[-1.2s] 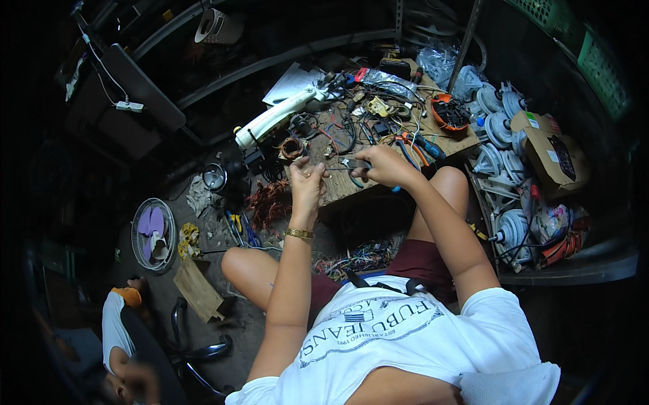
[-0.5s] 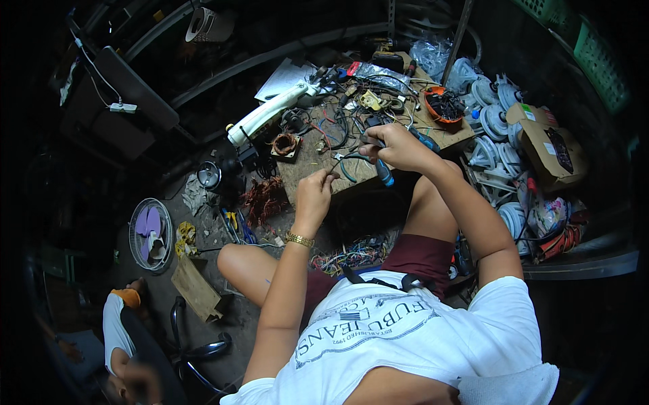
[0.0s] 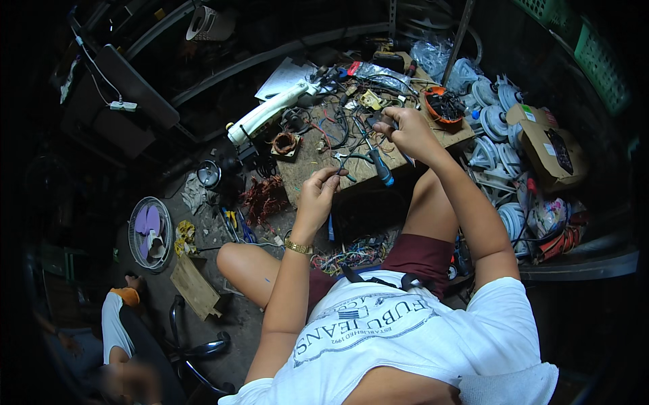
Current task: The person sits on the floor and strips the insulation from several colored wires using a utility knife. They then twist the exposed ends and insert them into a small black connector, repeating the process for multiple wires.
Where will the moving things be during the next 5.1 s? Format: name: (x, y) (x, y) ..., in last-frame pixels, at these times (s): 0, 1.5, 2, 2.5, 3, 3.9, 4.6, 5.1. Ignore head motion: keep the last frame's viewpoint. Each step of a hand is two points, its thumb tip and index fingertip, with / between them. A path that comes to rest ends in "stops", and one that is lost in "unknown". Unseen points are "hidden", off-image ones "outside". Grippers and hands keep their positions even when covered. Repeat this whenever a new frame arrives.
utility knife: (390, 123) (340, 192) (344, 192) (360, 181) (386, 177) (359, 184) (372, 127) (372, 127)
blue insulated wire: hidden (368, 176) (363, 181) (353, 196) (356, 198) (334, 197) hidden hidden
left hand: (338, 177)/(343, 176) (342, 199)/(346, 195) (344, 207)/(347, 206) (340, 216)/(340, 219) (333, 232)/(333, 235) (317, 220)/(321, 223) (311, 194)/(309, 194) (306, 185)/(312, 185)
right hand: (377, 127)/(384, 128) (350, 195)/(346, 193) (354, 195)/(351, 193) (365, 178)/(361, 175) (390, 146)/(386, 148) (362, 183)/(358, 169) (321, 181)/(320, 192) (317, 177)/(315, 182)

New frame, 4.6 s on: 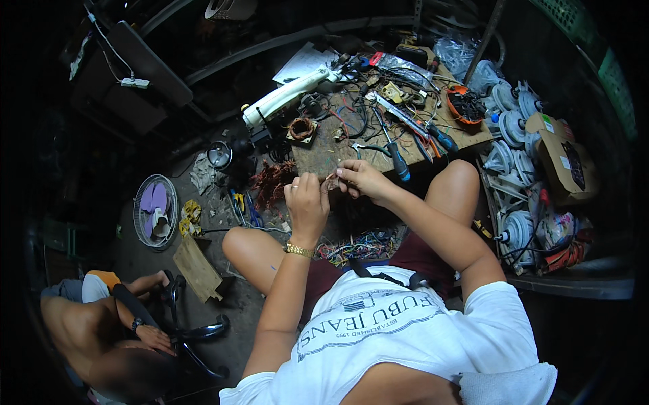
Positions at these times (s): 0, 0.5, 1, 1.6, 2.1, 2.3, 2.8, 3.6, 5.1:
small bunch of bare copper wire: (329, 181) (329, 181) (332, 171) (335, 160) (330, 165) (328, 167) (321, 175) (332, 191) hidden
left hand: (325, 183)/(324, 183) (322, 174)/(327, 175) (339, 161)/(341, 161) (319, 155)/(325, 173) (299, 216)/(308, 240) (253, 191)/(265, 213) (301, 176)/(316, 184) (322, 181)/(319, 180) (304, 189)/(310, 170)
right hand: (337, 171)/(334, 182) (333, 166)/(330, 171) (332, 149)/(330, 159) (339, 130)/(337, 128) (451, 81)/(447, 79) (399, 104)/(394, 116) (337, 167)/(329, 178) (350, 169)/(344, 186) (314, 189)/(305, 166)

